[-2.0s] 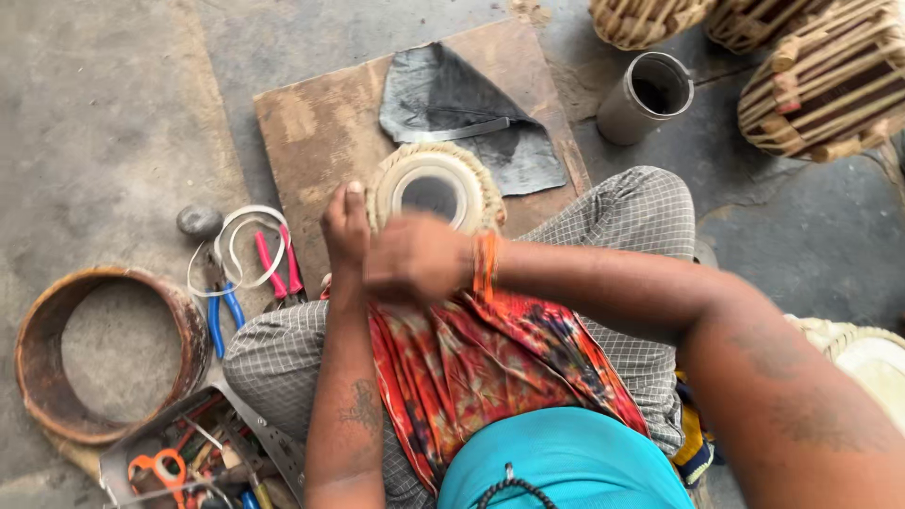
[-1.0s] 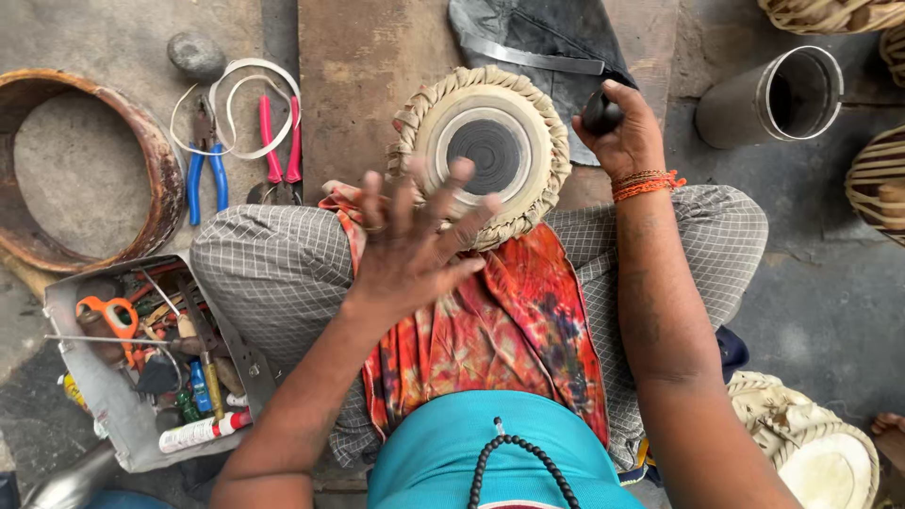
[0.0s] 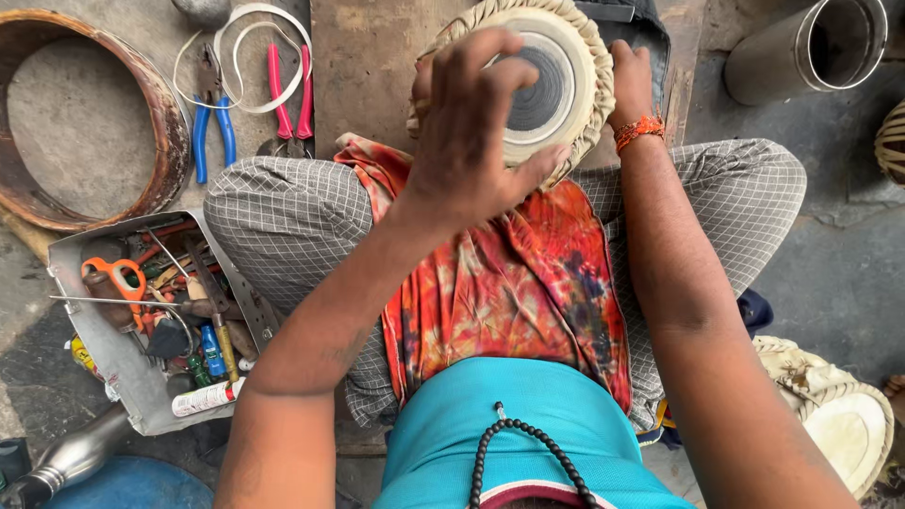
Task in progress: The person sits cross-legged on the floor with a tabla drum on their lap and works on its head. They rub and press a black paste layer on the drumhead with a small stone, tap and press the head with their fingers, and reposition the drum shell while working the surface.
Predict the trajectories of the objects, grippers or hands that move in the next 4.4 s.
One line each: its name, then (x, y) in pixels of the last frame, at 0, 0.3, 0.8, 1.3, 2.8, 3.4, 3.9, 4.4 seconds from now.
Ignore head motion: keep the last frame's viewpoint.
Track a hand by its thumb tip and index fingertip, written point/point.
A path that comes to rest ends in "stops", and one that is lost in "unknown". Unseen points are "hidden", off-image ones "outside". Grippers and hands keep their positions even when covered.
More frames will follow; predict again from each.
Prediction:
small tabla drum: (520, 92) (523, 93) (521, 93) (530, 92) (525, 104) (527, 103) (524, 104) (517, 110)
grey stained cloth: (636, 25) (636, 25) (636, 25) (636, 25) (636, 25) (636, 25) (636, 25) (572, 12)
left hand: (562, 154)/(526, 72) (568, 154)/(527, 76) (570, 151)/(532, 70) (569, 89)/(526, 31) outside outside outside outside
right hand: (591, 54)/(604, 40) (594, 52)/(605, 40) (596, 41)/(598, 41) (621, 46)/(638, 8) (540, 176)/(570, 68) (558, 147)/(588, 51) (528, 181)/(541, 76) outside

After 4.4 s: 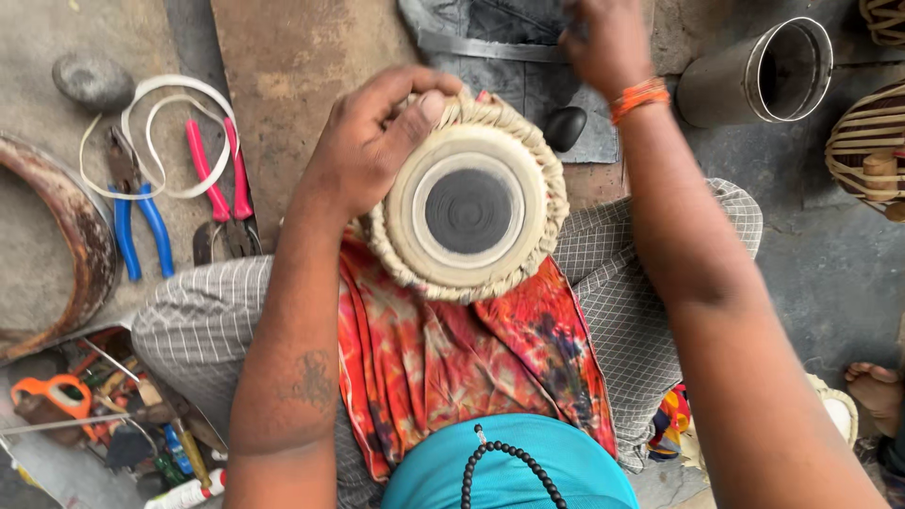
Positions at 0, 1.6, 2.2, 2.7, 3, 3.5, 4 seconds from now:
small tabla drum: (468, 206) (465, 198) (482, 217) (488, 217) (478, 221) (456, 234) (422, 273)
grey stained cloth: (516, 59) hidden (519, 2) outside (520, 26) stops
left hand: (439, 101)/(451, 87) (438, 107)/(449, 90) (418, 101)/(434, 91) (416, 100)/(433, 90) (429, 105)/(442, 95) (438, 101)/(421, 97) (437, 99)/(418, 101)

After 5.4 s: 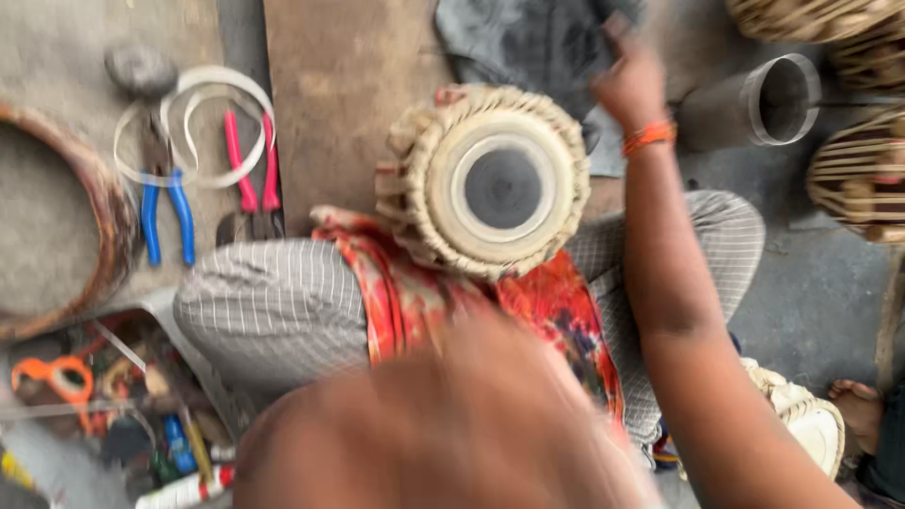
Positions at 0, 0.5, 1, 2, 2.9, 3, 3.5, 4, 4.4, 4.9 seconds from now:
grey stained cloth: (530, 49) (554, 101) stops
left hand: outside/(507, 416) (411, 463)/(464, 399) (485, 99)/(475, 82) (502, 91)/(514, 76) (492, 93)/(498, 76) (490, 90)/(499, 79) (481, 85)/(483, 78) (495, 93)/(497, 63) (485, 86)/(493, 78) (485, 95)/(467, 61)

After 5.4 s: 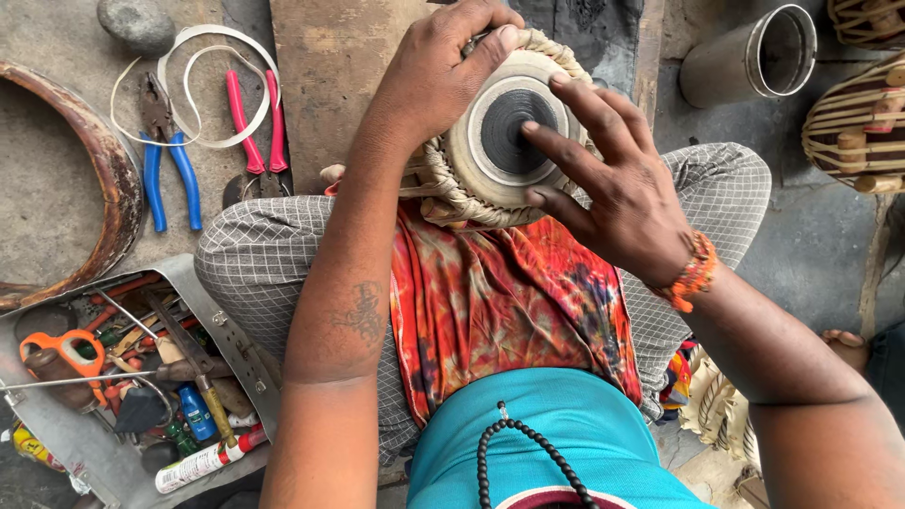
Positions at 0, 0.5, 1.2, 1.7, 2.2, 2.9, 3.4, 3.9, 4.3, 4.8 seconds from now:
left hand: (516, 37)/(513, 22) (510, 31)/(502, 26) (506, 36)/(515, 10) (509, 35)/(501, 21) (510, 40)/outside (471, 26)/(460, 25) (499, 32)/(500, 13) (491, 21)/(481, 21) (488, 20)/outside (510, 30)/(517, 10)
right hand: (531, 195)/(524, 130) (521, 200)/(516, 130) (523, 208)/(525, 135) (523, 195)/(534, 124) (532, 196)/(535, 131) (538, 187)/(548, 121) (507, 208)/(506, 136) (500, 195)/(510, 127) (572, 110)/(595, 27) (526, 188)/(532, 127)

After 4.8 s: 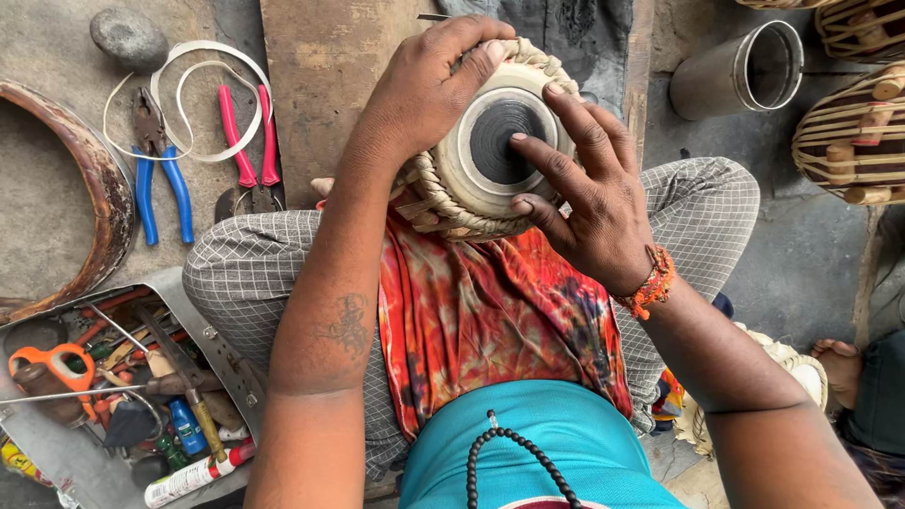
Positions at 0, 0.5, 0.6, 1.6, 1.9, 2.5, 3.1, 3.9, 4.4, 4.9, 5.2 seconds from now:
left hand: (496, 51)/(503, 31) (496, 49)/(501, 32) (496, 49)/(501, 33) (471, 49)/(440, 17) (495, 60)/(499, 33) (469, 42)/(461, 41) (486, 56)/(495, 43) (462, 16)/(442, 29) (461, 17)/(448, 22) (441, 12)/(431, 8) (434, 28)/(434, 31)
right hand: (513, 206)/(518, 146) (506, 219)/(504, 151) (507, 213)/(504, 146) (527, 203)/(532, 138) (516, 223)/(513, 154) (518, 205)/(523, 144) (498, 221)/(495, 151) (538, 185)/(540, 129) (529, 201)/(529, 138) (522, 212)/(518, 147) (519, 213)/(516, 149)

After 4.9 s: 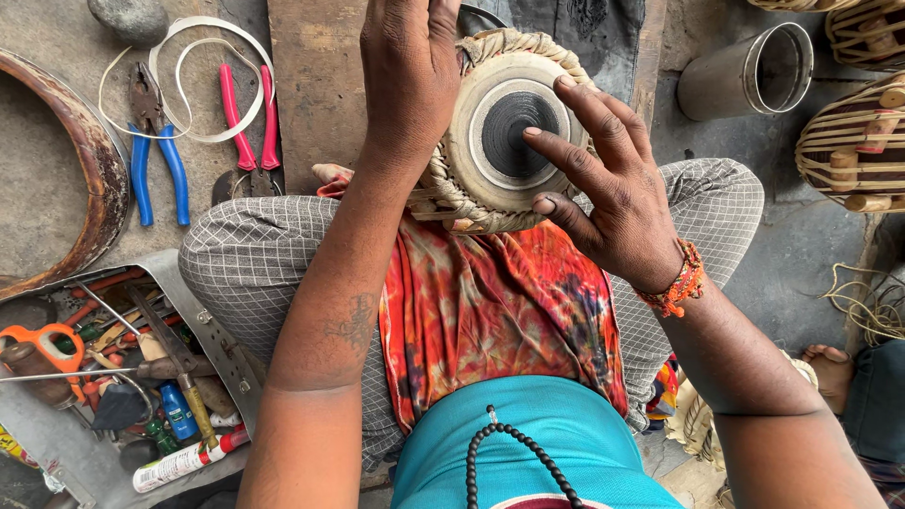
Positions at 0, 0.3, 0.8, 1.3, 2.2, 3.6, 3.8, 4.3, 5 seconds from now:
left hand: outside (447, 11)/(447, 14) (477, 6)/(453, 13) (480, 5)/(458, 19) (509, 26)/(461, 43) (514, 28)/(509, 20) (490, 42)/(465, 35) (513, 37)/(519, 23) (509, 37)/(488, 15)
right hand: (529, 205)/(528, 139) (526, 206)/(525, 141) (526, 209)/(524, 140) (527, 210)/(524, 141) (518, 198)/(526, 118) (514, 213)/(517, 136) (532, 198)/(535, 124) (520, 211)/(519, 138) (531, 219)/(531, 142)

